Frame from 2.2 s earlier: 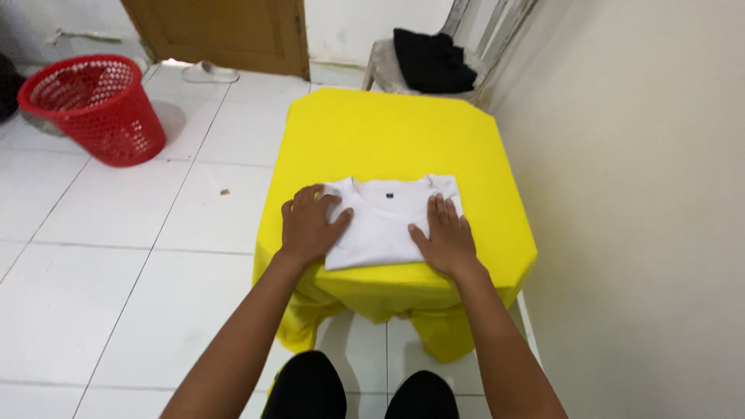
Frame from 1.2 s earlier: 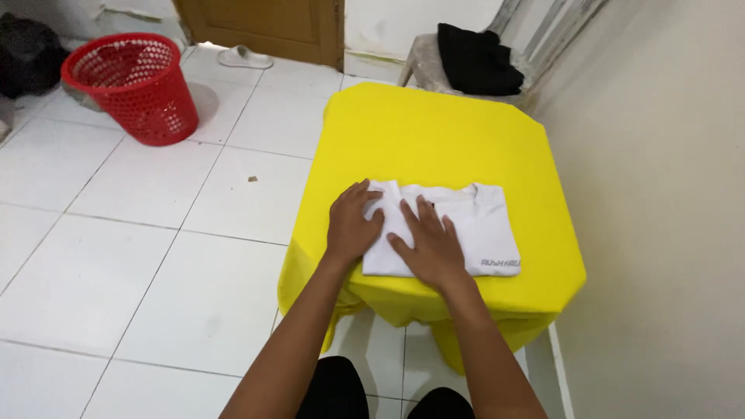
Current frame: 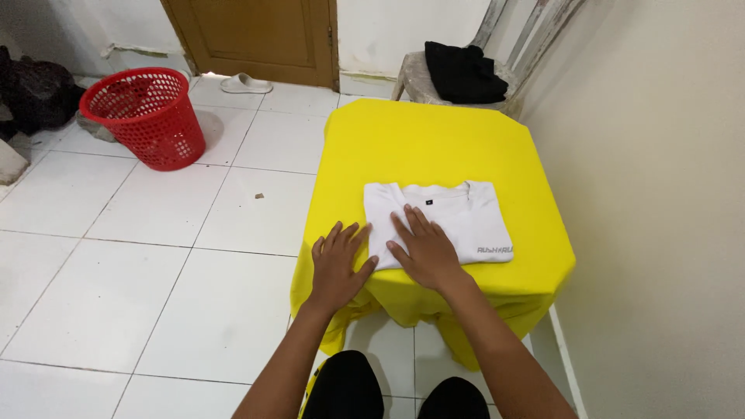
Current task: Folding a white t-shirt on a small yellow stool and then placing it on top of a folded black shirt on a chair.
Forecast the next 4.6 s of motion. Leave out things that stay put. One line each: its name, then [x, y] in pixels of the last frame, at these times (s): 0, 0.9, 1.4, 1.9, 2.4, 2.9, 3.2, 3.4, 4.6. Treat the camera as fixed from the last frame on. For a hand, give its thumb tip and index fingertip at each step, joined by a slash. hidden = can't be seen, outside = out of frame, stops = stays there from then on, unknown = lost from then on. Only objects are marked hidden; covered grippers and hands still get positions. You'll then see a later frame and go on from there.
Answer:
left hand: [375, 260]/[365, 227] [375, 262]/[369, 235] [373, 263]/[367, 235] [414, 239]/[409, 205] [419, 234]/[410, 204] [422, 230]/[413, 199] stops
right hand: [388, 246]/[395, 215] [395, 234]/[408, 206] [429, 234]/[444, 208] [431, 235]/[449, 206] [431, 241]/[442, 212] [449, 216]/[460, 191] [443, 222]/[456, 195] [456, 218]/[469, 193] [406, 180]/[408, 181]

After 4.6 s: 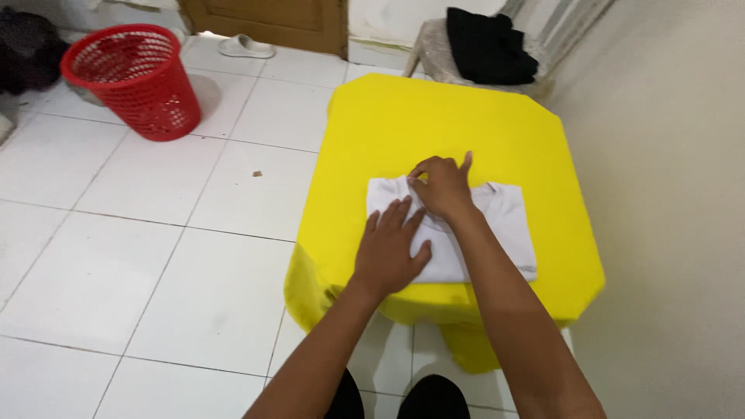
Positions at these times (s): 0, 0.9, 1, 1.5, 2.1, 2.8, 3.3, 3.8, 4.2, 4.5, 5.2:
white t-shirt: [451, 232] [451, 232] [451, 232] [451, 232] [451, 232] [451, 232] [451, 232] [451, 232] [451, 232] [451, 232] [475, 214]
left hand: [427, 245]/[419, 210] [423, 242]/[421, 211] [424, 243]/[424, 210] [424, 252]/[414, 227] [438, 248]/[432, 213] [444, 252]/[440, 216] [440, 292]/[435, 256] [454, 281]/[450, 247] [459, 276]/[456, 243] [456, 265]/[455, 234] [444, 204]/[437, 204]
right hand: [410, 184]/[413, 184] [440, 234]/[454, 204] [441, 234]/[456, 205] [461, 248]/[473, 218] [467, 249]/[481, 221] [475, 248]/[483, 218] [475, 292]/[480, 259] [488, 281]/[493, 252] [493, 278]/[498, 252] [491, 275]/[500, 249] [496, 220]/[498, 218]

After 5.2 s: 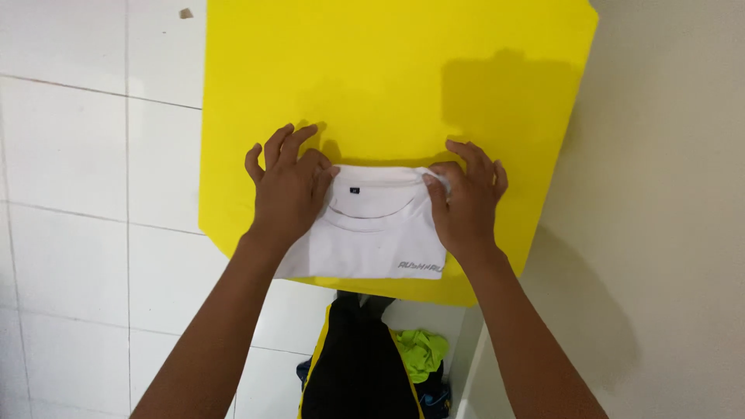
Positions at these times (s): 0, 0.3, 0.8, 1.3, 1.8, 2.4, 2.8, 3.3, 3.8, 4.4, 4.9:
white t-shirt: [361, 221] [362, 217] [368, 203] [376, 198] [369, 189] [382, 168] [404, 184] [375, 175] [247, 179] [360, 404] outside
left hand: [334, 173]/[325, 171] [325, 170]/[303, 140] [305, 224]/[265, 197] [315, 229]/[272, 187] [286, 244]/[270, 197] [127, 364]/[133, 301] unknown
right hand: [428, 180]/[432, 173] [416, 169]/[435, 140] [423, 222]/[442, 190] [419, 219]/[431, 180] [405, 231]/[401, 192] outside/[460, 353] unknown

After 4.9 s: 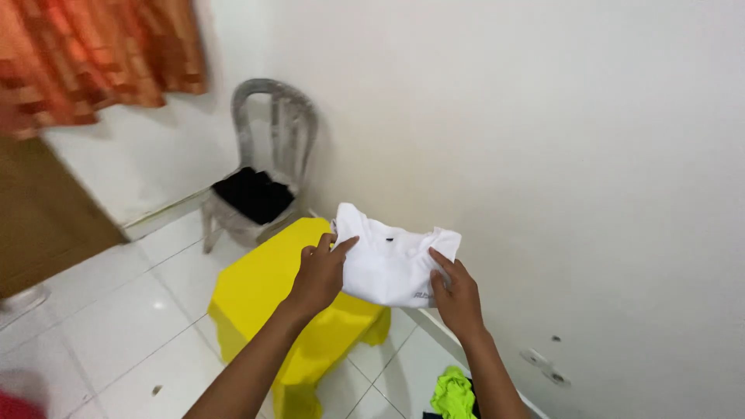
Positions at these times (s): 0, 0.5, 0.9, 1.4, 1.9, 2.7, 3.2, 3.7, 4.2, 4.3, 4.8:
white t-shirt: [393, 261] [299, 229] [218, 208] [196, 150] [202, 132] [226, 177] [257, 190] [279, 196] [278, 199] [280, 198] [285, 195]
left hand: [338, 258]/[355, 237] [252, 226]/[265, 206] [170, 206]/[183, 187] [139, 151]/[152, 133] [155, 128]/[170, 117] [206, 167]/[218, 160] [231, 183]/[240, 178] [248, 195]/[247, 194] [251, 192]/[250, 191] [258, 184]/[257, 183] [267, 169]/[266, 173]
right hand: [435, 272]/[432, 249] [341, 243]/[343, 224] [252, 219]/[253, 199] [236, 157]/[236, 142] [237, 139]/[239, 128] [239, 193]/[244, 190] [268, 209]/[274, 201] [286, 212]/[298, 213] [291, 219]/[299, 220] [297, 212]/[304, 216] [316, 200]/[319, 205]

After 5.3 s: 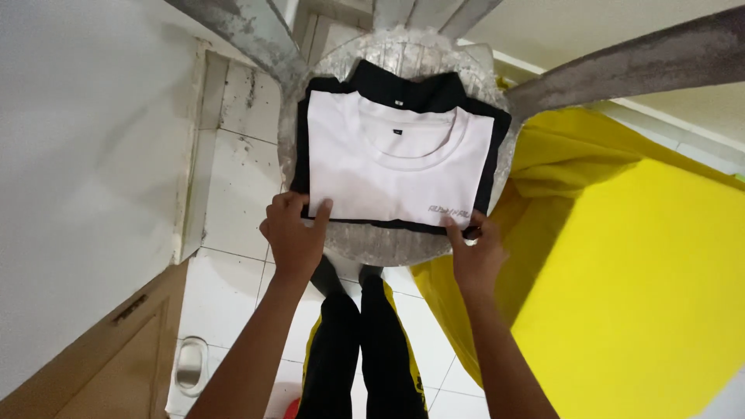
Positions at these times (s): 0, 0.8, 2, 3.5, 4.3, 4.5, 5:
white t-shirt: [396, 162] [396, 161] [395, 176] [370, 155] stops
left hand: [332, 206]/[313, 203] [321, 183]/[305, 175] [339, 190]/[318, 176] [358, 213]/[351, 170] [343, 237]/[338, 193] [351, 289]/[361, 230] outside
right hand: [446, 221]/[469, 215] [469, 196]/[478, 192] [444, 200]/[448, 191] [402, 218]/[417, 177] [411, 242]/[436, 205] [398, 270]/[432, 223] outside

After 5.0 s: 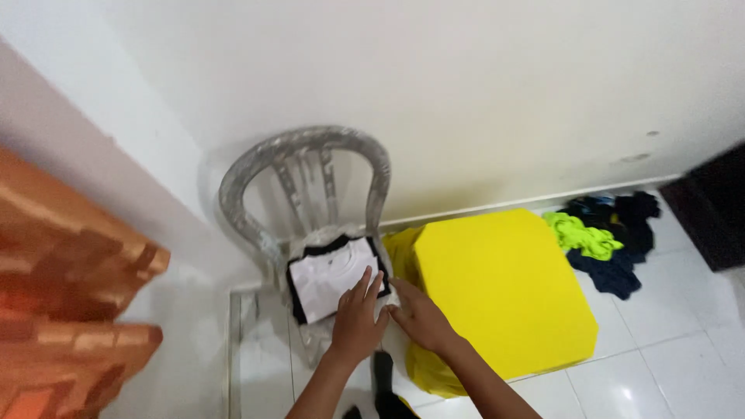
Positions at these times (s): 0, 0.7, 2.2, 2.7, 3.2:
left hand: [387, 310]/[379, 273] [494, 275]/[496, 237] outside outside outside
right hand: [390, 309]/[392, 279] [495, 275]/[496, 246] outside outside outside

